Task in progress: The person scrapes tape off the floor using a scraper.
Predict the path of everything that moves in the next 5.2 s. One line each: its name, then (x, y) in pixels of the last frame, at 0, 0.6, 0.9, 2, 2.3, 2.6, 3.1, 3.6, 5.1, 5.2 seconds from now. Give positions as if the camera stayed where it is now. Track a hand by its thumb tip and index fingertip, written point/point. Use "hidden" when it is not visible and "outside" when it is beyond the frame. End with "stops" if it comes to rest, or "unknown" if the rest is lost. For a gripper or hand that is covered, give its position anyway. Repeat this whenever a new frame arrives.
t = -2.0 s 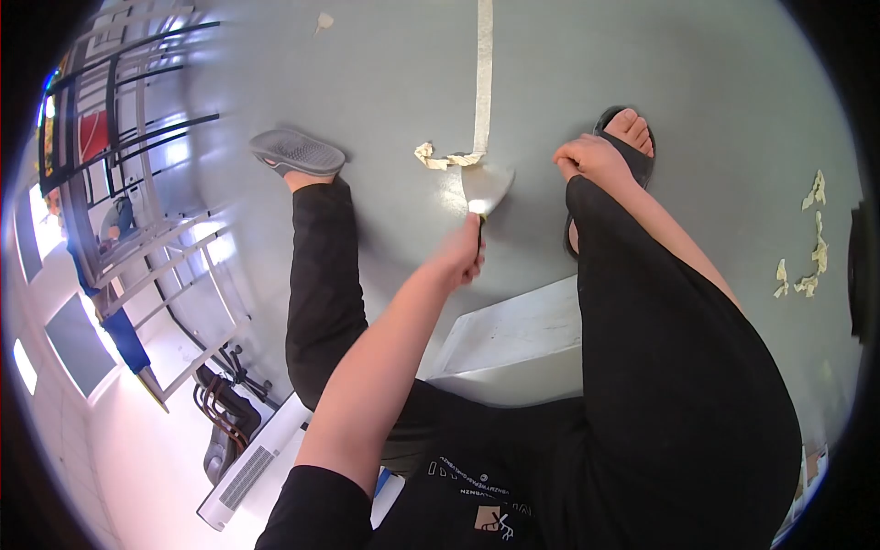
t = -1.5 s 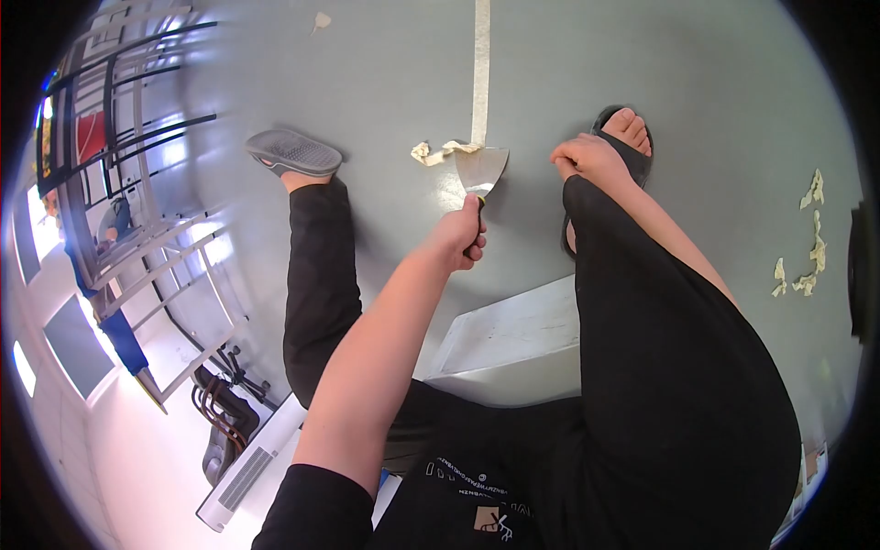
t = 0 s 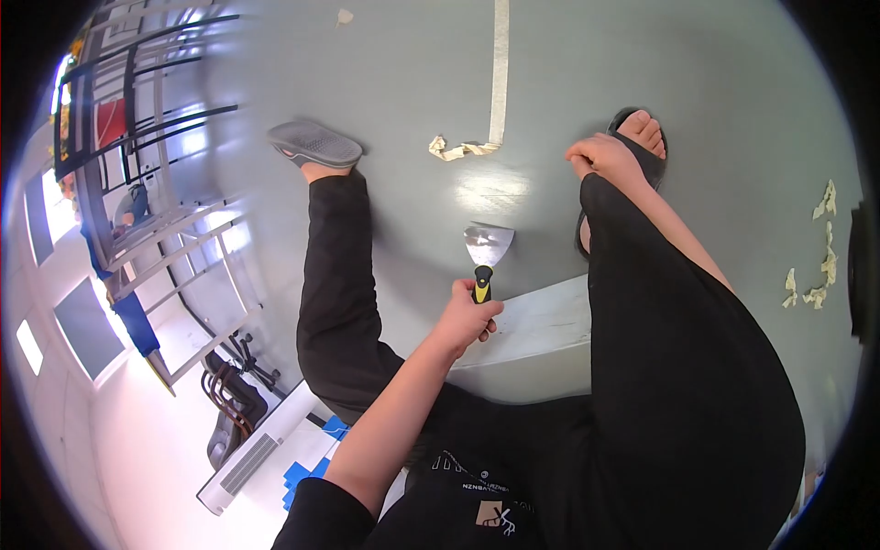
metal scraper with yellow-black handle: (485, 260) (480, 224) (481, 220) (483, 227) (483, 174) (489, 210) (492, 209) (493, 209) (491, 170) (495, 194)
left hand: (502, 302)/(479, 287) (466, 226)/(458, 220) (475, 217)/(468, 222) (490, 273)/(484, 239) (480, 220)/(484, 179) (490, 251)/(494, 214) (496, 246)/(495, 216) (499, 240)/(498, 211) (494, 203)/(492, 165) (493, 227)/(496, 187)

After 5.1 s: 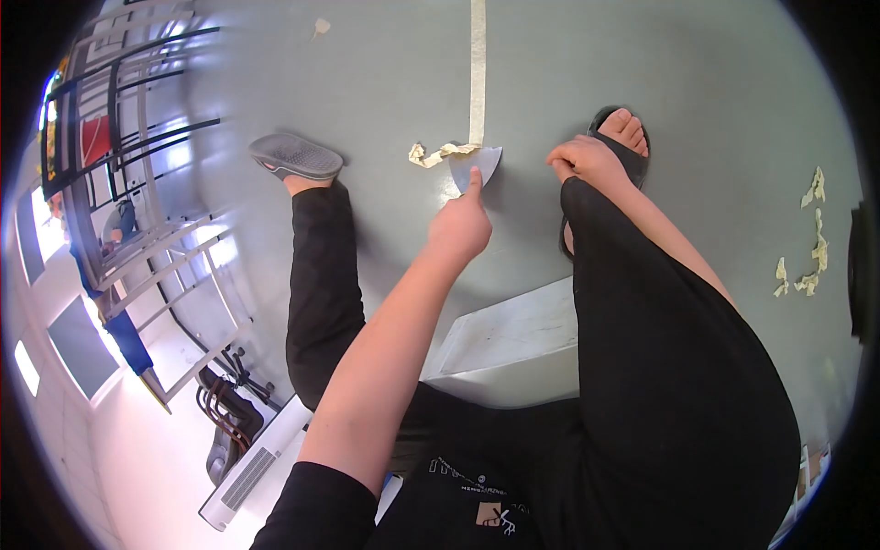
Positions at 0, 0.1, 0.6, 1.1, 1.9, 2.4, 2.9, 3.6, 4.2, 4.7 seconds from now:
metal scraper with yellow-black handle: (472, 176) (476, 199) (484, 215) (483, 220) (473, 199) (477, 209) (481, 219) (467, 168) (470, 188) (481, 195)
left hand: (475, 209)/(472, 170) (476, 233)/(477, 192) (489, 249)/(488, 208) (487, 252)/(483, 213) (478, 232)/(473, 195) (481, 236)/(476, 199) (486, 251)/(482, 219) (471, 201)/(465, 165) (476, 218)/(469, 182) (484, 225)/(479, 190)

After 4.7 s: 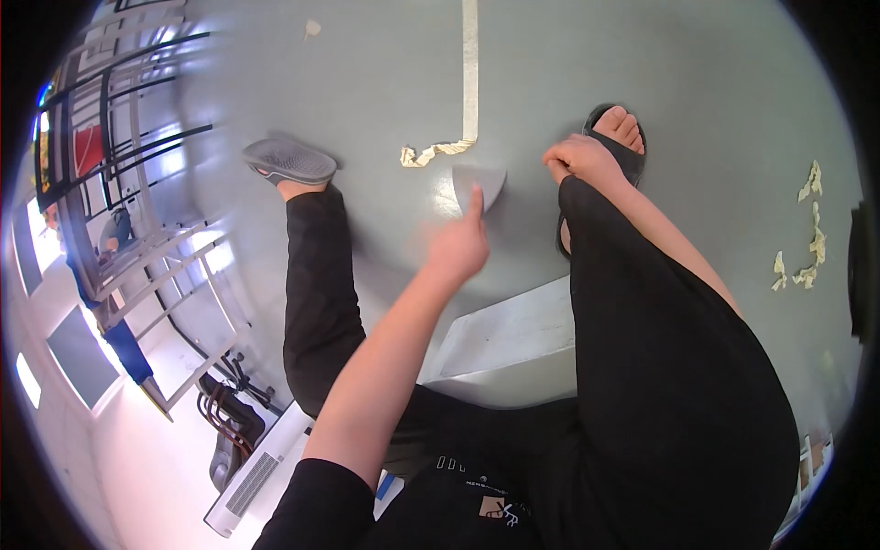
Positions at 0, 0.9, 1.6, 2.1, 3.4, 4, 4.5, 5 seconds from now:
metal scraper with yellow-black handle: (476, 195) (466, 172) (479, 204) (480, 193) (493, 202) (473, 144) (472, 136) (467, 114)
strip of cream masking tape: (461, 144) (460, 142) (461, 138) (461, 137) (462, 131) (462, 115) (461, 108) (460, 88)
left hand: (480, 226)/(474, 191) (468, 202)/(463, 164) (483, 240)/(476, 205) (482, 221)/(476, 184) (503, 232)/(492, 193) (480, 170)/(465, 137) (480, 163)/(466, 128) (472, 136)/(458, 102)

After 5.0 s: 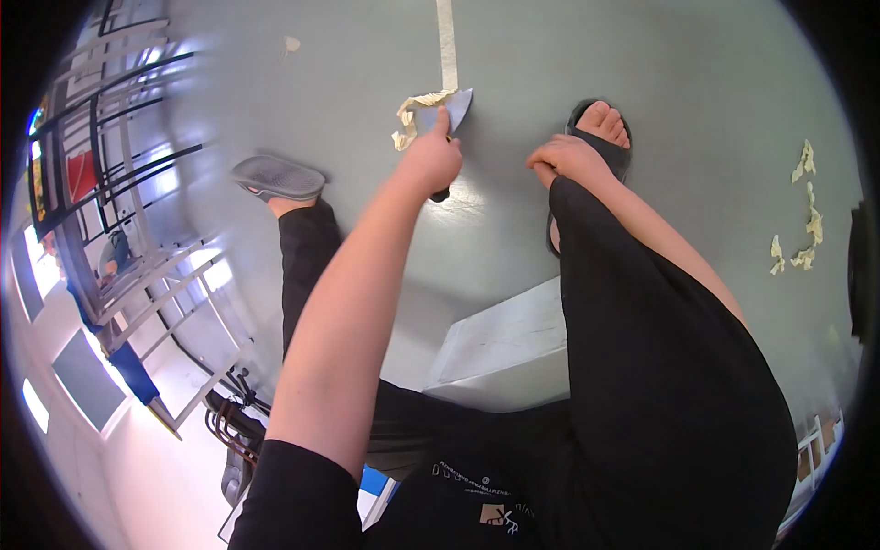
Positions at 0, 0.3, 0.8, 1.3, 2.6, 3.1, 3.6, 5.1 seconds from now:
metal scraper with yellow-black handle: (448, 121) (499, 252) (323, 345) hidden (348, 296) hidden hidden (443, 148)
white plastic box: (499, 348) (499, 348) (499, 348) (531, 347) (514, 260) (491, 230) (503, 228) (503, 228)
left hand: (454, 142)/(439, 109) (502, 278)/(497, 240) (333, 393)/(292, 333) (269, 386)/(277, 377) (263, 276)/(273, 278) (212, 289)/(222, 288) unknown
right hand: (540, 165)/(534, 167) (537, 166)/(534, 165) (586, 141)/(576, 141) (730, 253)/(728, 242) (649, 68)/(657, 66) (649, 49)/(653, 46) unknown

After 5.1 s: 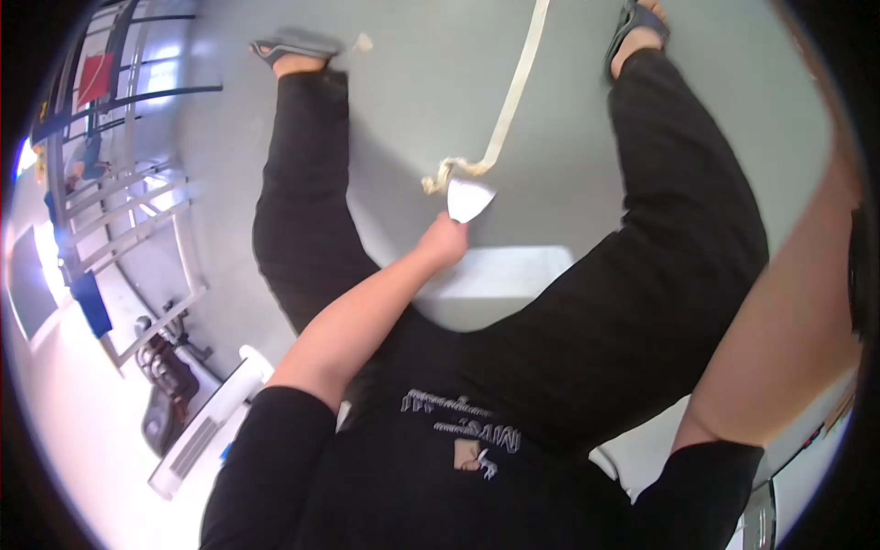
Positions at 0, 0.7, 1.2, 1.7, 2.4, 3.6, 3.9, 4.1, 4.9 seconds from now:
metal scraper with yellow-black handle: (465, 208) (475, 187) (482, 194) (484, 189) (475, 201) (485, 198) (476, 218) (485, 183) (478, 214)
left hand: (469, 218)/(458, 216) (466, 207)/(451, 203) (483, 212)/(466, 218) (485, 211)/(467, 216) (477, 218)/(458, 228) (489, 216)/(469, 227) (480, 228)/(459, 235) (489, 204)/(468, 213) (479, 226)/(460, 232)
right hand: outside (412, 294)/(406, 278) (725, 176)/(694, 145) (560, 144)/(557, 150) (562, 149)/(573, 158) stops

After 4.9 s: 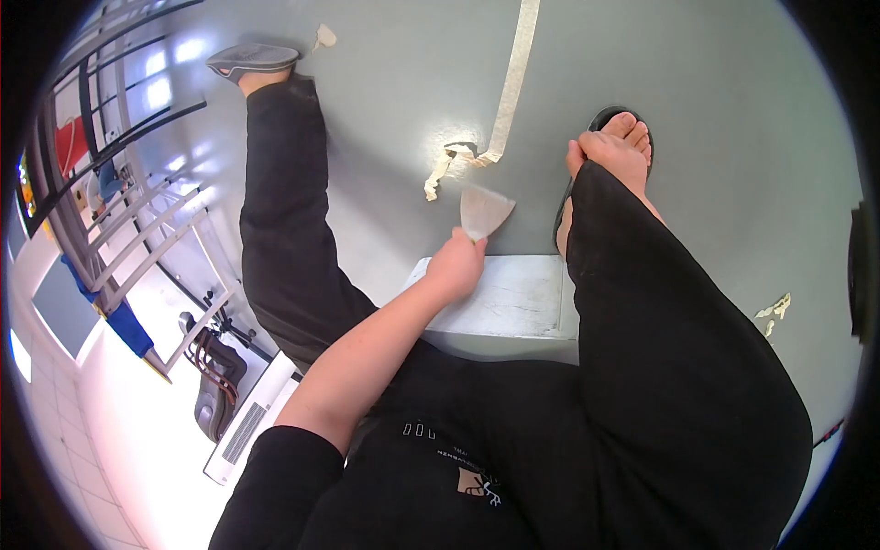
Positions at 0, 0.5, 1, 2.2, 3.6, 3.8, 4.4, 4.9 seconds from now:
metal scraper with yellow-black handle: (481, 220) (482, 203) (480, 183) (473, 217) hidden (484, 174) (479, 207) (481, 212)
left hand: (482, 236)/(461, 241) (485, 222)/(463, 229) (482, 210)/(460, 217) (472, 232)/(453, 237) unknown

